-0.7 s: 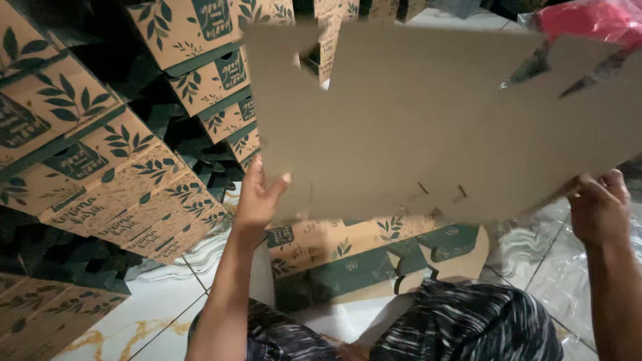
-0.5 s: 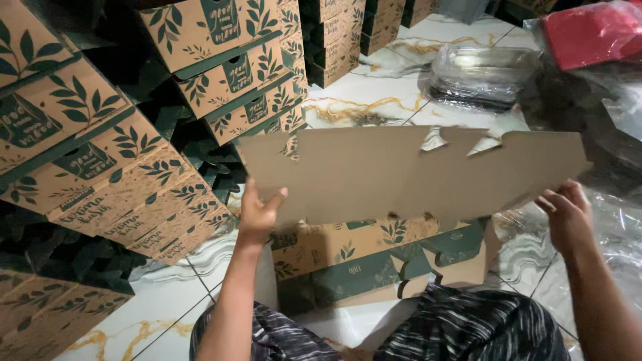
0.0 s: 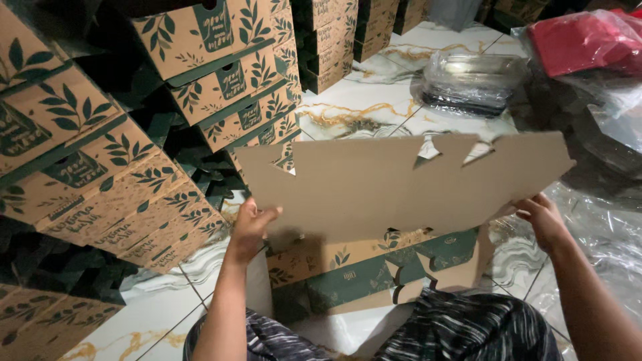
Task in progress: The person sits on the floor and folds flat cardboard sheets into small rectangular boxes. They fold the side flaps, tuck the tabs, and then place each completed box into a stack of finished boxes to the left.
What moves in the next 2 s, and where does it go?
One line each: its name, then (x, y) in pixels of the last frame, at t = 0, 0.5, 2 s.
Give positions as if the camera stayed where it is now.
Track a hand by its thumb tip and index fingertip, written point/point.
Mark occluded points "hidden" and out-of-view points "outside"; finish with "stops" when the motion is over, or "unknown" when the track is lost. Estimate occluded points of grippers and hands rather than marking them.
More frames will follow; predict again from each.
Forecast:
flat brown cardboard box sheet: (393, 187) (394, 187) (399, 233)
left hand: (280, 209)/(284, 197) (283, 214)/(287, 206) (328, 230)/(327, 232)
right hand: (519, 194)/(512, 184) (523, 202)/(514, 194) (374, 269)/(371, 231)

